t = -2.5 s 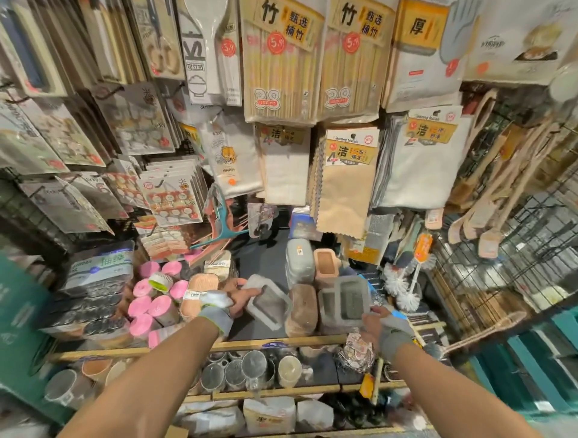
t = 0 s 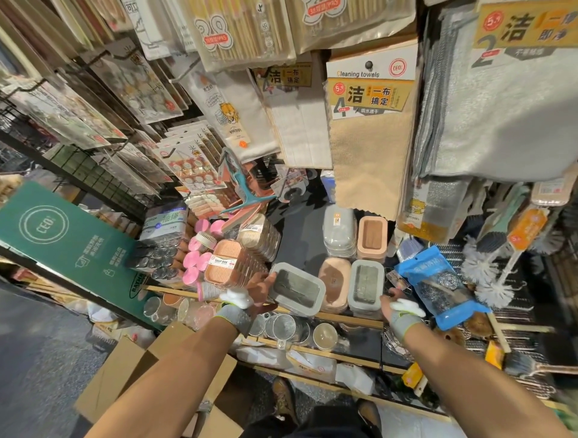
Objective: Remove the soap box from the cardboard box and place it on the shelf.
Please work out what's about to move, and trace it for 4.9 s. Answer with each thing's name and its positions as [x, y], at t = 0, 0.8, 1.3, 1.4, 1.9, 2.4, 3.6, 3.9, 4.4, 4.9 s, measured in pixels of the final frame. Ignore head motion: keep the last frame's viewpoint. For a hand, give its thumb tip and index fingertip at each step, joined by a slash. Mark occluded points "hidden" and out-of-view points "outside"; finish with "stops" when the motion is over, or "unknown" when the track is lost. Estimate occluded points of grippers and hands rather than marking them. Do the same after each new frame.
grey rectangular soap box: [297, 289] [328, 289] [361, 275] [365, 277] stops
left hand: [276, 274]/[274, 275] [307, 267]/[307, 272] [308, 267]/[311, 275] [307, 269]/[311, 278] [299, 275]/[303, 283] [297, 276]/[299, 286] [265, 303]/[268, 312] [233, 326]/[239, 337] [135, 379]/[139, 388] outside
right hand: [383, 293]/[389, 290] [353, 291]/[356, 291] [376, 295]/[383, 293] [379, 296]/[383, 294] [374, 297]/[380, 300] [379, 296]/[382, 305] [368, 316]/[365, 320] [338, 322]/[333, 323] [229, 362]/[221, 370] [146, 397]/[140, 403]

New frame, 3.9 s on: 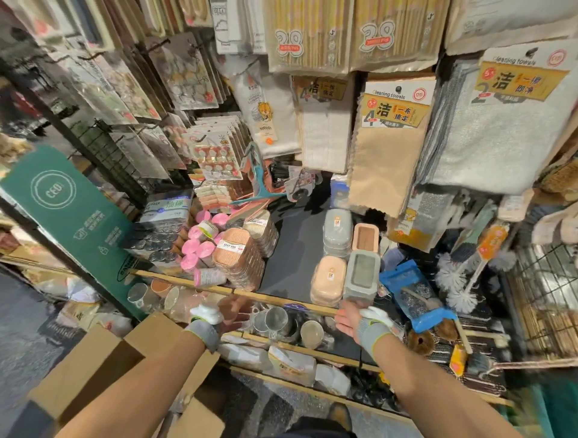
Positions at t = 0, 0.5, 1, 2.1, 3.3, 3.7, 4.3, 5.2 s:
pink rectangular soap box: hidden hidden hidden hidden [139, 415] [143, 415] [142, 414] [170, 413]
left hand: [247, 299]/[253, 308] [146, 341]/[150, 350] [63, 418]/[69, 426] [87, 433]/[86, 435] [138, 424]/[126, 423] [147, 425]/[140, 423] [149, 411]/[136, 426] [169, 422]/[167, 425]
right hand: [342, 302]/[335, 305] [243, 329]/[237, 333] [156, 358]/[149, 363] unknown

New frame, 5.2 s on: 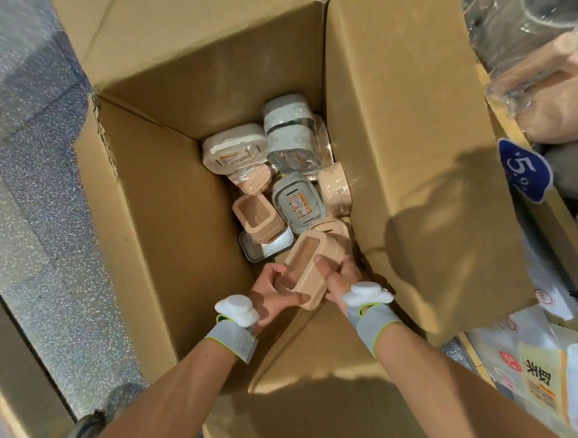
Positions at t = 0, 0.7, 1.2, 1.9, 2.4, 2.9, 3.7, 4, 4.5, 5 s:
pink rectangular soap box: [310, 267] [326, 268] [329, 267] [327, 271] [486, 429] hidden hidden hidden hidden hidden
pink rectangular soap box: [258, 217] [259, 218] [260, 218] [260, 237] [298, 308] hidden hidden hidden hidden hidden
left hand: [311, 300]/[292, 273] [261, 225]/[258, 239] [258, 222]/[259, 230] [264, 246]/[258, 247] [274, 298]/[282, 296] outside unknown
right hand: [307, 252]/[328, 253] [323, 267]/[349, 253] [325, 266]/[349, 250] [315, 278]/[347, 245] outside/[528, 370] unknown

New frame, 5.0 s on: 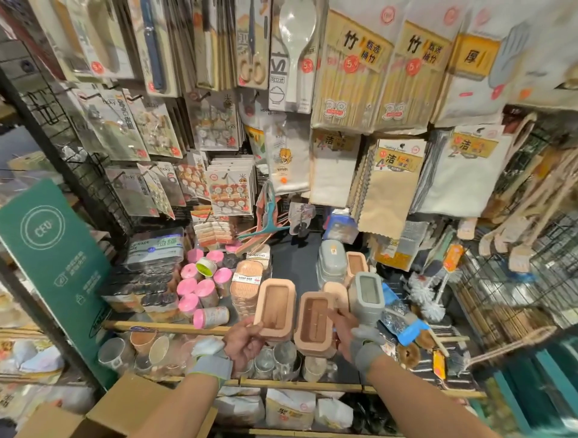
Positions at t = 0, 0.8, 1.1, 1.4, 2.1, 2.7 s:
pink rectangular soap box: [316, 321] [351, 290] [358, 285] [355, 278] [349, 266] [348, 264]
pink rectangular soap box: [275, 308] [330, 281] [338, 276] [338, 265] [330, 258] [335, 252]
left hand: [262, 327]/[266, 326] [320, 299]/[320, 292] [327, 293]/[329, 290] [324, 281]/[328, 278] [325, 270]/[328, 267] [331, 262]/[330, 262]
right hand: [326, 311]/[325, 313] [358, 279]/[362, 282] [362, 272]/[365, 273] [357, 264]/[361, 262] [346, 247]/[344, 252] [340, 249]/[339, 246]

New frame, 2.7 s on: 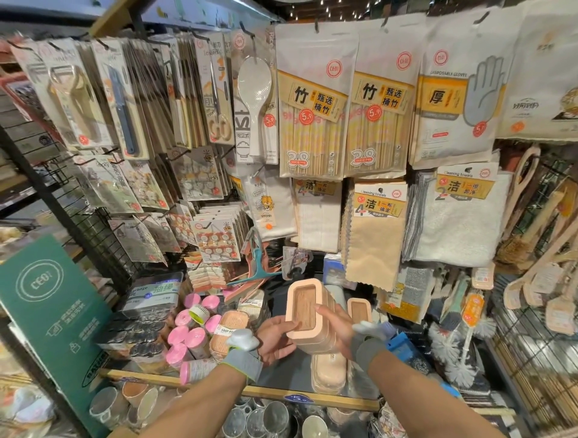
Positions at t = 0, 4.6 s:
pink rectangular soap box: [323, 323] [361, 312]
pink rectangular soap box: [307, 310] [366, 311]
left hand: [301, 323]/[299, 323] [330, 304]/[321, 305]
right hand: [313, 306]/[316, 301] [376, 313]/[367, 317]

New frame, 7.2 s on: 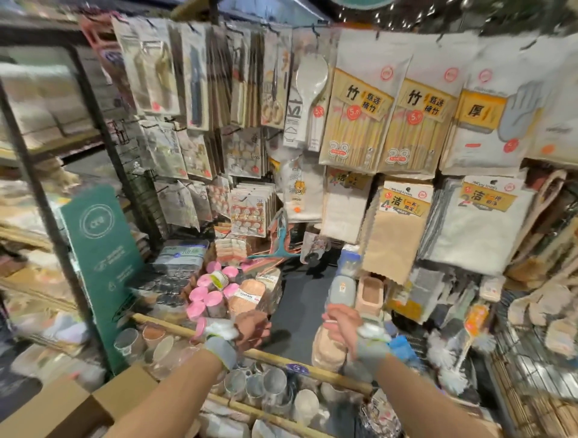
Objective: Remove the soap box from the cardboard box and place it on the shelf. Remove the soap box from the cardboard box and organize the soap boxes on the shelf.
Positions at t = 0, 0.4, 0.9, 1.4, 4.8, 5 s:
left hand: [264, 318]/[266, 321] [208, 360]/[207, 370] [135, 392]/[138, 393] [91, 428]/[93, 428] unknown
right hand: [331, 311]/[326, 308] [268, 347]/[262, 345] [212, 357]/[209, 356] [177, 368]/[172, 374] unknown

